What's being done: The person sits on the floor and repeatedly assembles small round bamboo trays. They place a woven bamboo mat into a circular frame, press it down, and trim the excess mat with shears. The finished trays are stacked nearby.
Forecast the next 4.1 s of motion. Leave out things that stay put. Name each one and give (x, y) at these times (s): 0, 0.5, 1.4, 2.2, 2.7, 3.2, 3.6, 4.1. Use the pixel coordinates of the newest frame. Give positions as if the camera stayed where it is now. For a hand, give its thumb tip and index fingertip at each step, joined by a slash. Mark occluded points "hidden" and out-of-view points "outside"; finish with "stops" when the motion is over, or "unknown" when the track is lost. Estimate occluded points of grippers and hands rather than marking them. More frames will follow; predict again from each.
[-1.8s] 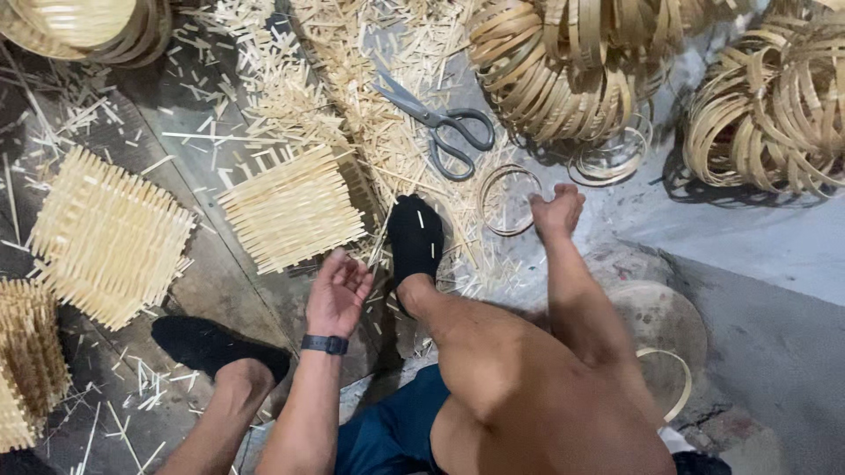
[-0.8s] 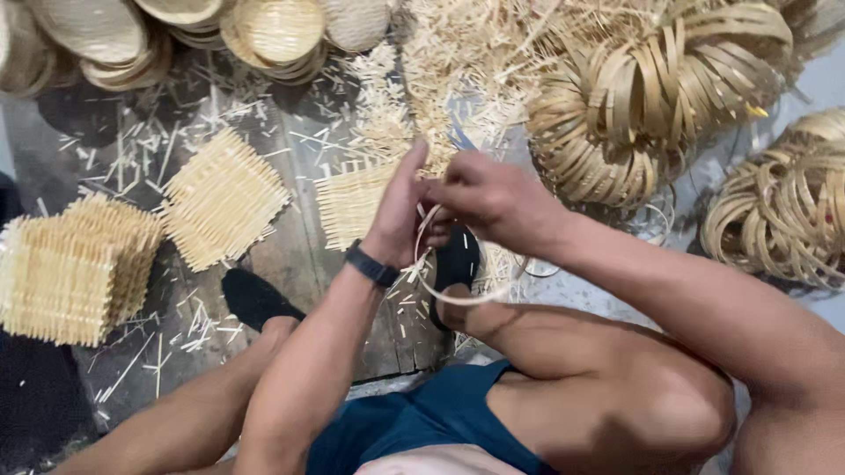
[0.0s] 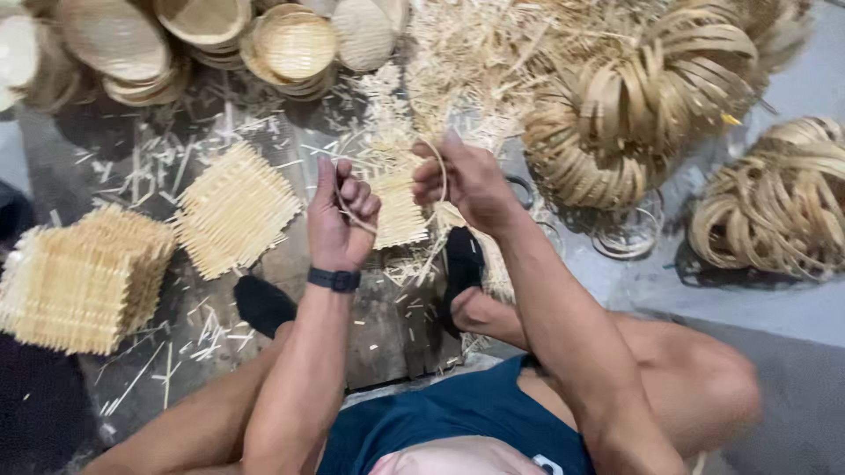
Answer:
thin bamboo ring: (392, 201) (407, 225) (382, 224) (386, 217) (387, 218) (394, 212) (390, 220) (397, 232)
left hand: (325, 161)/(350, 173) (370, 179)/(369, 198) (346, 220)/(341, 215) (350, 221)/(342, 216) (351, 220)/(345, 216) (373, 175)/(374, 173) (372, 178)/(374, 174) (377, 188)/(379, 194)
right hand: (437, 149)/(416, 157) (418, 169)/(432, 198) (407, 209)/(412, 203) (410, 204)/(414, 198) (410, 205)/(415, 202) (384, 241)/(384, 259) (382, 242)/(390, 260) (404, 194)/(407, 199)

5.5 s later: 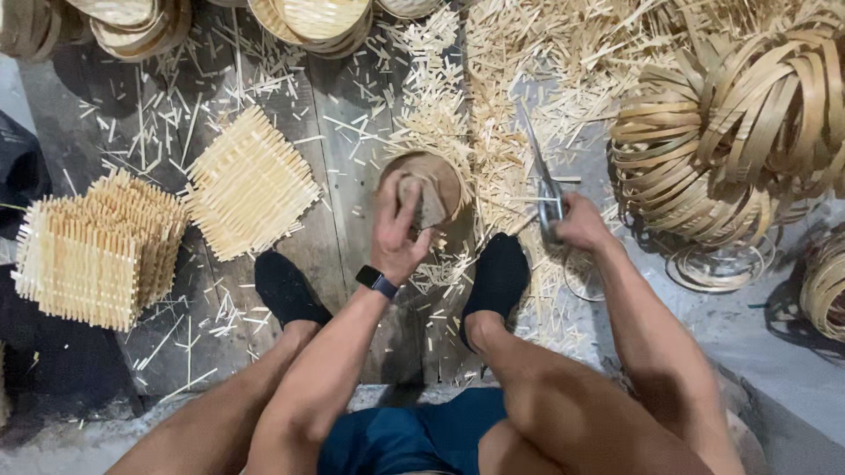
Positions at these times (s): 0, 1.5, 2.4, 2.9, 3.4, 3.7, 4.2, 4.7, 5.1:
thin bamboo ring: (422, 191) (433, 212) (429, 209) (432, 210) (431, 215) (434, 215) (434, 219) (438, 213) (449, 228)
woven bamboo mat: (422, 189) (434, 209) (429, 207) (432, 208) (431, 215) (434, 215) (434, 219) (438, 213) (449, 228)
gray-handled metal shears: (545, 185) (506, 197) (512, 196) (508, 195) (509, 200) (502, 202) (506, 203) (563, 182) (554, 180)
round wooden mold with block base: (422, 193) (436, 213) (431, 211) (434, 210) (434, 215) (436, 215) (439, 221) (440, 221) (451, 237)
left hand: (423, 223)/(416, 180) (449, 234)/(438, 199) (449, 234)/(428, 192) (435, 229)/(422, 192) (454, 236)/(440, 199) (451, 238)/(457, 204) (437, 251)/(455, 212) (424, 187)/(417, 181) (443, 201)/(444, 189)
right hand: (548, 222)/(559, 209) (529, 208)/(539, 192) (531, 212)/(545, 193) (528, 203)/(541, 195) (530, 213)/(545, 196) (522, 210)/(536, 198) (528, 208)/(537, 198) (547, 212)/(587, 191) (475, 221)/(477, 218)

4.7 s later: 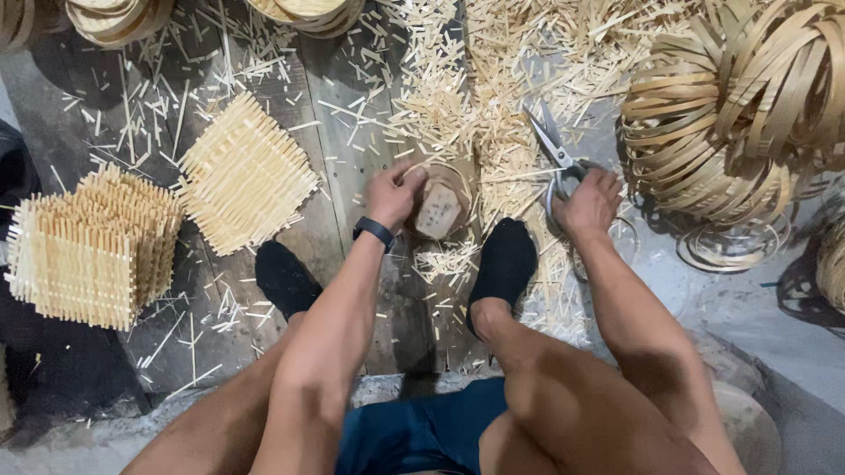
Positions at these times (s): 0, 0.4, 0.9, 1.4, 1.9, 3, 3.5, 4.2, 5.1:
thin bamboo ring: (436, 199) (448, 214) (434, 205) (434, 201) (435, 214) (429, 202) (343, 66) outside outside
woven bamboo mat: (436, 199) (448, 214) (434, 205) (434, 201) (435, 211) (429, 199) (343, 66) outside outside
round wooden mold with block base: (438, 207) (449, 223) (436, 202) (436, 200) (451, 218) (443, 205) (465, 215) (430, 208) (411, 198)
woven bamboo mat: (246, 173) (246, 173) (246, 173) (246, 173) (246, 173) (246, 173) (246, 173) (246, 173) (233, 160)
left hand: (420, 173)/(413, 167) (439, 186)/(440, 174) (406, 215)/(415, 212) (415, 216)/(420, 211) (434, 206)/(429, 188) (415, 184)/(417, 182) (269, 81)/(313, 75) (391, 200)/(382, 186) (287, 194)/(248, 161)
right hand: (548, 193)/(589, 169) (473, 205)/(475, 202) (471, 218)/(470, 219) (465, 212)/(469, 215) (448, 224)/(457, 205) (437, 216)/(452, 203) (488, 221)/(482, 207) (454, 205)/(450, 203) (456, 202)/(449, 204)

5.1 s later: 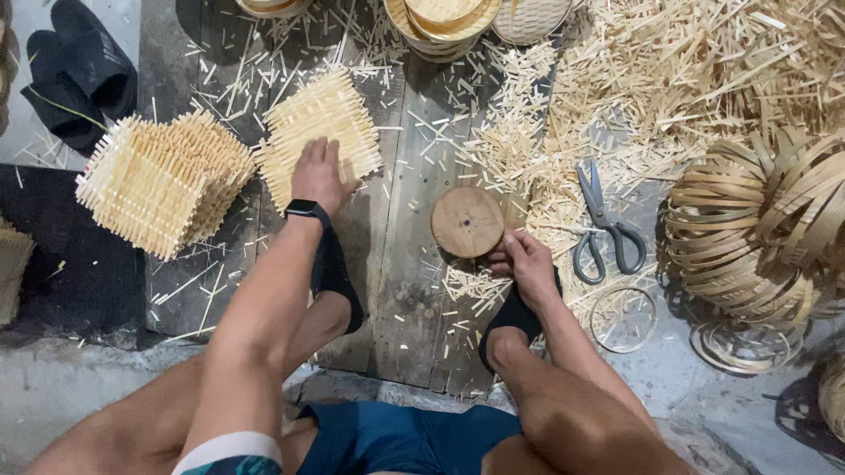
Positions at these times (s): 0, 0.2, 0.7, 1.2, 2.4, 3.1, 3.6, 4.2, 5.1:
woven bamboo mat: (318, 137) (315, 135) (468, 208) (474, 223) (491, 230) stops
thin bamboo ring: (623, 319) (623, 319) (623, 319) (623, 319) (623, 319) (634, 334) (579, 368) (526, 267) (515, 279)
left hand: (354, 183)/(331, 143) (355, 175)/(345, 156) (462, 249)/(468, 240) (437, 224)/(431, 215) (456, 256)/(456, 259) (577, 276)/(558, 272) (526, 233)/(522, 298) (470, 206)/(487, 230) (478, 213)/(481, 236)
right hand: (507, 236)/(498, 236) (508, 239)/(499, 241) (523, 230)/(511, 230) (504, 230)/(514, 230) (555, 241)/(566, 235) (671, 305)/(680, 300) (554, 317)/(558, 312) (617, 230)/(583, 253) (585, 237)/(569, 269)

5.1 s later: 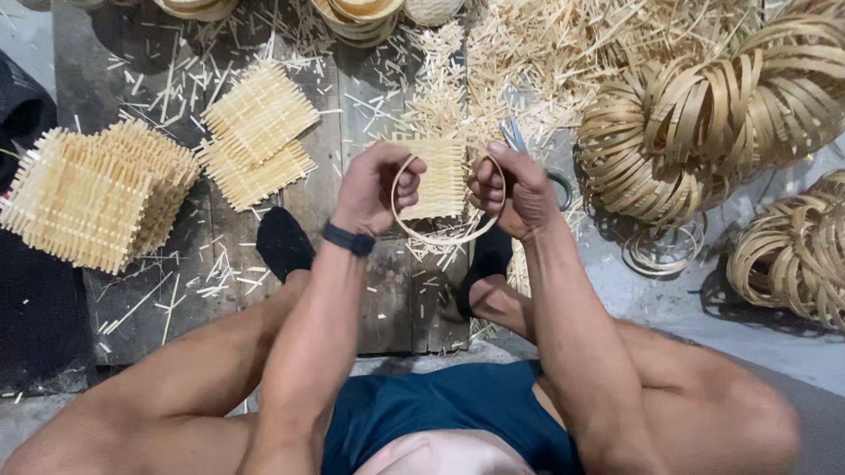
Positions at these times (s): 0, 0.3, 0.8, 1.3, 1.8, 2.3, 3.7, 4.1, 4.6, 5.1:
thin bamboo ring: (448, 198) (440, 207) (424, 179) (416, 186) (416, 186) (415, 190) (420, 188) (420, 189) (420, 191) (427, 195)
left hand: (404, 144)/(411, 164) (411, 144)/(397, 165) (381, 161)/(375, 151) (380, 184)/(375, 178) (381, 183)/(374, 178) (380, 189)/(375, 182) (411, 150)/(413, 145) (411, 153)/(413, 148) (408, 147)/(407, 147) (416, 155)/(412, 156)
right hand: (496, 143)/(489, 175) (476, 145)/(491, 169) (469, 167)/(467, 164) (450, 179)/(456, 171) (453, 176)/(455, 172) (449, 180)/(454, 178) (412, 221)/(411, 232) (411, 221)/(410, 230) (410, 225)/(410, 228) (448, 164)/(454, 175)

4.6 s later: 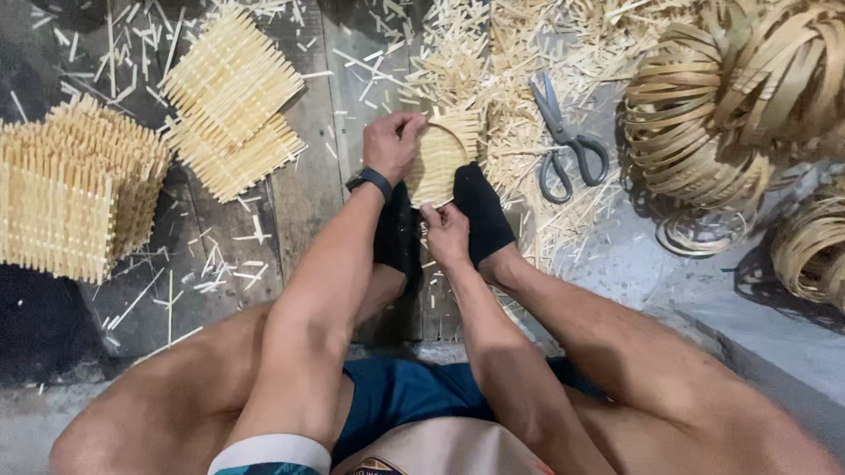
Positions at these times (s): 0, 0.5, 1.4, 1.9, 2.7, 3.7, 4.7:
gray-handled metal shears: (564, 139) (564, 139) (564, 139) (564, 139) (572, 151) (585, 162) (524, 172)
round wooden mold with block base: hidden hidden hidden hidden (455, 160) (429, 172) (466, 170)
woven bamboo mat: (438, 158) (442, 170) (427, 175) (422, 175) (474, 176) (438, 166) (469, 167)
thin bamboo ring: (433, 165) (441, 172) (424, 174) (419, 173) (464, 172) (429, 172) (461, 173)
left hand: (418, 116)/(417, 114) (427, 124)/(423, 124) (398, 161)/(384, 161) (385, 160)/(382, 164) (434, 192)/(453, 180) (433, 186)/(413, 145) (461, 190)/(459, 146)
right hand: (422, 204)/(421, 205) (467, 138)/(473, 150) (406, 135)/(420, 131) (398, 128)/(418, 131) (616, 189)/(621, 184) (579, 152)/(581, 147) (545, 189)/(566, 173)

